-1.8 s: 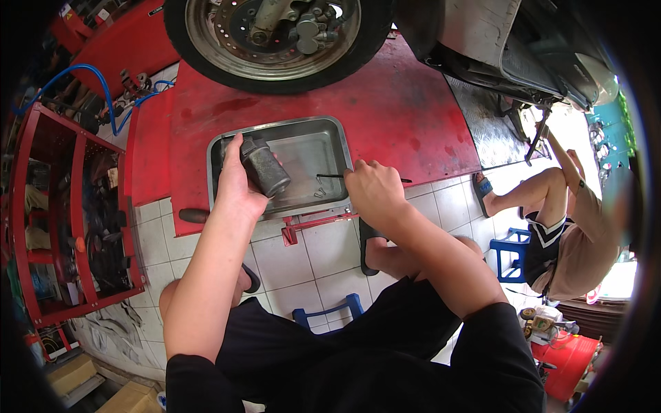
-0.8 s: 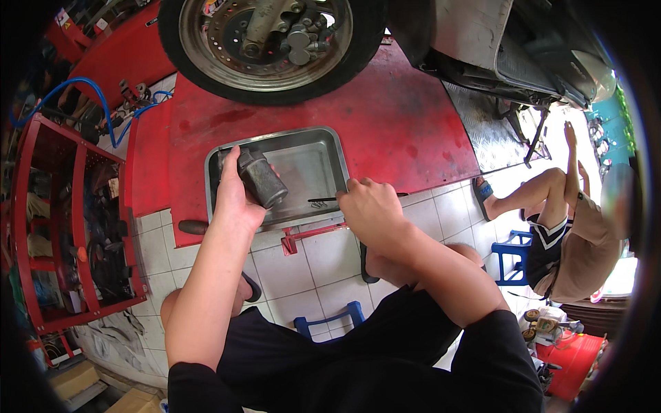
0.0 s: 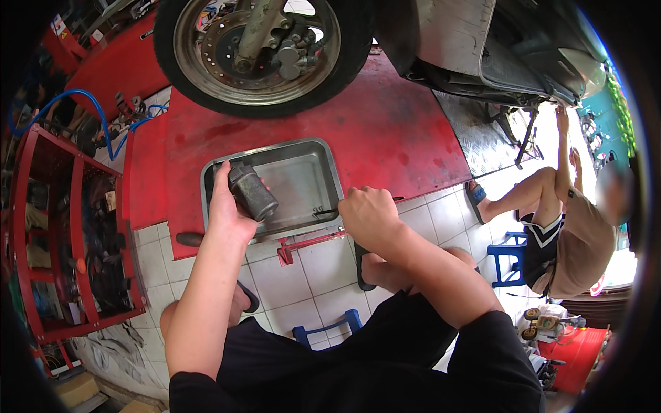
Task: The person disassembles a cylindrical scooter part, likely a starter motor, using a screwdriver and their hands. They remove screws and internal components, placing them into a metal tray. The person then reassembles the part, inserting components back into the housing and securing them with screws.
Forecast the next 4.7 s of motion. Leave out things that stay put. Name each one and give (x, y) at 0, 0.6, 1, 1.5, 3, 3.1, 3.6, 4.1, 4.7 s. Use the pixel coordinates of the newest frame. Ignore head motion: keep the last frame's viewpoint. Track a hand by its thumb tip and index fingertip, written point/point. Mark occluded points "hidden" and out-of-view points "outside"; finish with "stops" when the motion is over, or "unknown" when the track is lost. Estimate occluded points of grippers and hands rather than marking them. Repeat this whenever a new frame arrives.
dark cylindrical starter motor housing: (253, 195) (252, 196) (250, 193) (253, 193) (253, 194) (254, 195) (255, 195) (268, 191) (301, 209)
long black screwdriver shaft: (357, 205) (363, 196) (363, 199) (356, 203) (362, 205) (365, 203) (380, 199) (338, 155) (306, 172)
silver metal motor end cap: (239, 171) (237, 173) (236, 170) (240, 170) (240, 170) (240, 171) (241, 171) (269, 183) (314, 202)
left hand: (223, 161)/(247, 169) (222, 161)/(247, 168) (220, 159)/(245, 168) (225, 160)/(248, 168) (227, 161)/(251, 169) (227, 160)/(251, 169) (228, 160)/(252, 168) (251, 156)/(262, 160) (306, 227)/(280, 150)
right hand: (355, 219)/(354, 217) (359, 213)/(359, 210) (358, 214)/(356, 211) (352, 216)/(352, 215) (356, 219)/(356, 218) (359, 216)/(359, 216) (377, 206)/(376, 210) (346, 167)/(350, 163) (302, 249)/(309, 171)

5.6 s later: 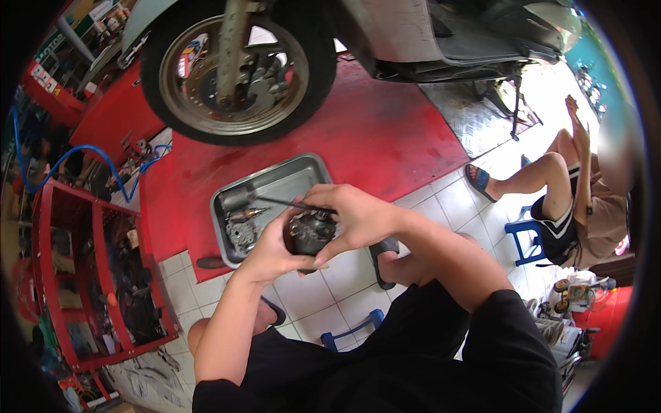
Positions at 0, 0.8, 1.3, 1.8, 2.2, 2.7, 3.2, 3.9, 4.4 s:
dark cylindrical starter motor housing: (309, 233) (319, 258) (292, 241) (284, 237) (287, 238) (284, 235) (283, 234) stops
long black screwdriver shaft: (297, 204) (320, 218) (326, 172) (362, 211) (366, 212) (365, 213) (361, 213) (357, 220) (355, 199)
left hand: (327, 268)/(316, 213) (296, 254)/(330, 225) (270, 203)/(292, 208) (266, 198)/(278, 203) (265, 196)/(278, 208) (261, 195)/(273, 200) (262, 197)/(266, 194) (264, 200)/(262, 195) (268, 196)/(263, 197)
right hand: (324, 261)/(299, 210) (335, 269)/(302, 218) (327, 176)/(318, 146) (344, 189)/(336, 225) (348, 183)/(333, 201) (345, 186)/(332, 196) (345, 187)/(332, 194) (337, 209)/(310, 188) (327, 185)/(329, 197)

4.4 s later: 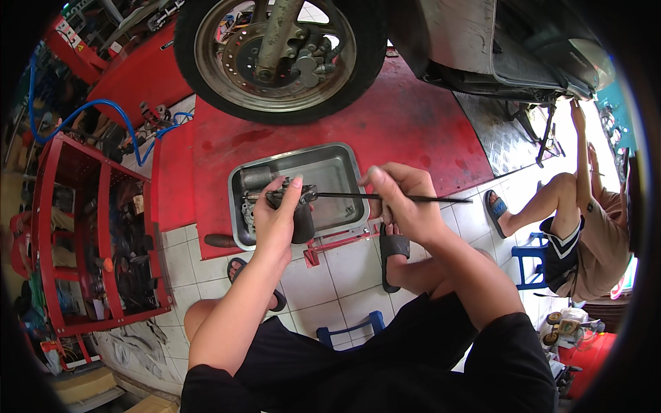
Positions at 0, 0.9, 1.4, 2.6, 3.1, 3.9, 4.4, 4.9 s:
dark cylindrical starter motor housing: (302, 222) (304, 220) (303, 218) (308, 205) (299, 206) stops
long black screwdriver shaft: (393, 197) (395, 190) (396, 195) (396, 195) (372, 192) (366, 191) (374, 210) (385, 201)
silver metal motor end cap: (306, 194) (308, 192) (305, 192) (315, 184) (303, 181) stops
left hand: (299, 179)/(290, 179) (301, 175)/(302, 184) (294, 173)/(293, 183) (316, 166)/(307, 176) (300, 162)/(298, 175) stops
right hand: (368, 177)/(364, 191) (358, 186)/(359, 186) (357, 192)/(354, 178) (372, 194)/(372, 190) (363, 189)/(360, 188) (355, 190)/(354, 187) (368, 210)/(368, 210) (377, 203)/(376, 205)

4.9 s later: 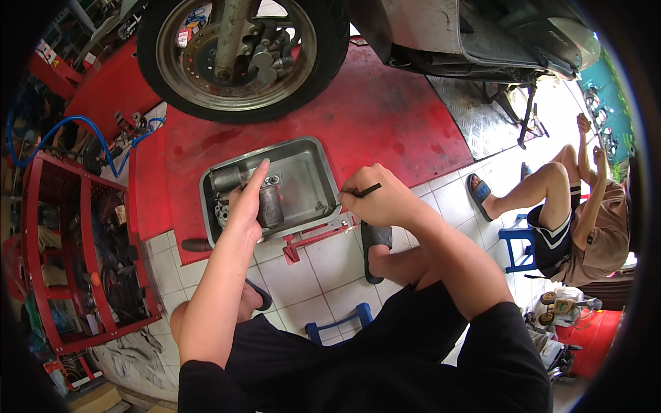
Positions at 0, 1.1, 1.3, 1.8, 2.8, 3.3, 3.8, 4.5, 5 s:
dark cylindrical starter motor housing: (271, 205) (283, 214) (284, 213) (286, 212) (293, 203) (295, 203) (295, 204) (294, 204) (285, 204)
long black screwdriver shaft: (356, 194) (362, 188) (360, 189) (361, 193) (367, 178) (370, 181) (368, 179) (370, 184) (365, 187)
silver metal motor end cap: (272, 181) (281, 188) (283, 188) (289, 188) (295, 182) (299, 180) (298, 182) (297, 184) (282, 180)
left hand: (267, 161)/(269, 176) (271, 164)/(282, 181) (272, 165)/(283, 181) (283, 167)/(281, 178) (295, 159)/(293, 173) (297, 157)/(294, 169) (297, 159)/(297, 173) (298, 157)/(297, 169) (296, 166)/(276, 172)
right hand: (347, 196)/(347, 198) (350, 156)/(333, 183) (343, 158)/(329, 187) (342, 176)/(324, 166) (342, 181)/(342, 176) (343, 175)/(341, 173) (342, 181)/(342, 175) (343, 165)/(340, 180) (339, 173)/(341, 189)

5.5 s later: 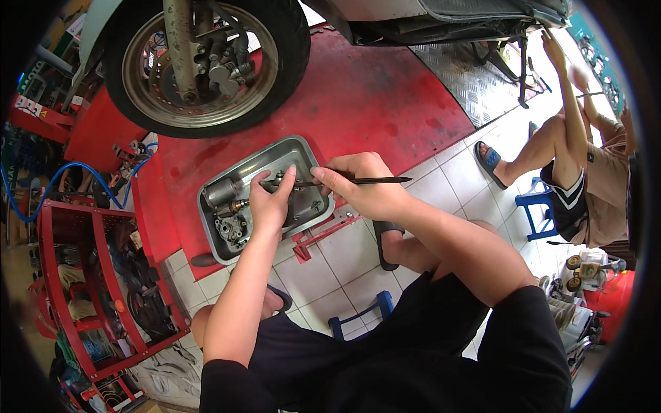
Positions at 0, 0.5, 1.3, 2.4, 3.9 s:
dark cylindrical starter motor housing: (286, 206) (299, 203) (312, 204) (313, 205) (261, 199)
long black screwdriver shaft: (353, 181) (357, 185) (363, 186) (357, 190) (313, 157)
silver metal motor end cap: (276, 181) (287, 181) (297, 182) (302, 186) (249, 177)
left hand: (293, 169)/(270, 173) (308, 172)/(272, 166) (316, 177)/(280, 166) (322, 186)/(290, 165) (260, 160)/(243, 165)
right hand: (320, 172)/(331, 187) (327, 179)/(336, 187) (332, 183)/(344, 194) (331, 192)/(344, 200) (315, 174)/(326, 177)

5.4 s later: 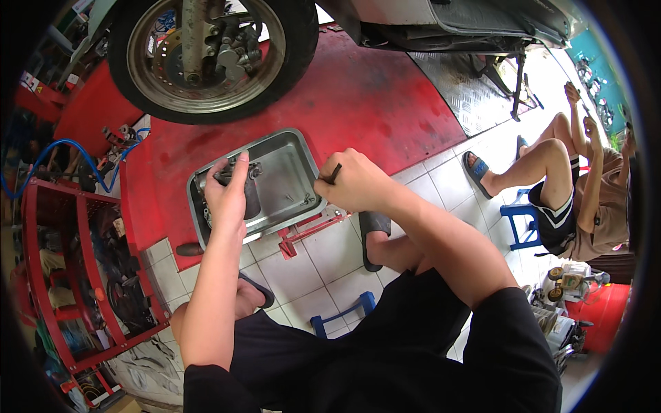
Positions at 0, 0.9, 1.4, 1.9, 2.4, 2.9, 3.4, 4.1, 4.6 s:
dark cylindrical starter motor housing: (249, 196) (251, 197) (253, 195) (254, 196) (253, 199) (253, 202) (264, 212) (215, 213) (208, 221)
long black screwdriver shaft: (330, 179) (326, 182) (326, 186) (328, 185) (327, 181) (329, 165) (299, 178) (288, 163) (320, 160)
silver metal motor end cap: (236, 171) (237, 171) (240, 169) (254, 170) (253, 172) (245, 176) (284, 197) (276, 171) (280, 158)
left hand: (245, 154)/(230, 159) (247, 154)/(231, 160) (249, 153)/(235, 160) (248, 153)/(236, 161) (245, 153)/(240, 165) (225, 160)/(256, 169) (286, 227)/(228, 162) (233, 228)/(180, 178) (226, 232)/(175, 187)
right hand: (321, 185)/(326, 189) (310, 183)/(321, 187) (310, 192)/(315, 193) (313, 190)/(324, 196) (314, 182)/(328, 189) (306, 150)/(324, 173) (274, 228)/(292, 185) (286, 183)/(290, 165) (294, 163)/(292, 154)

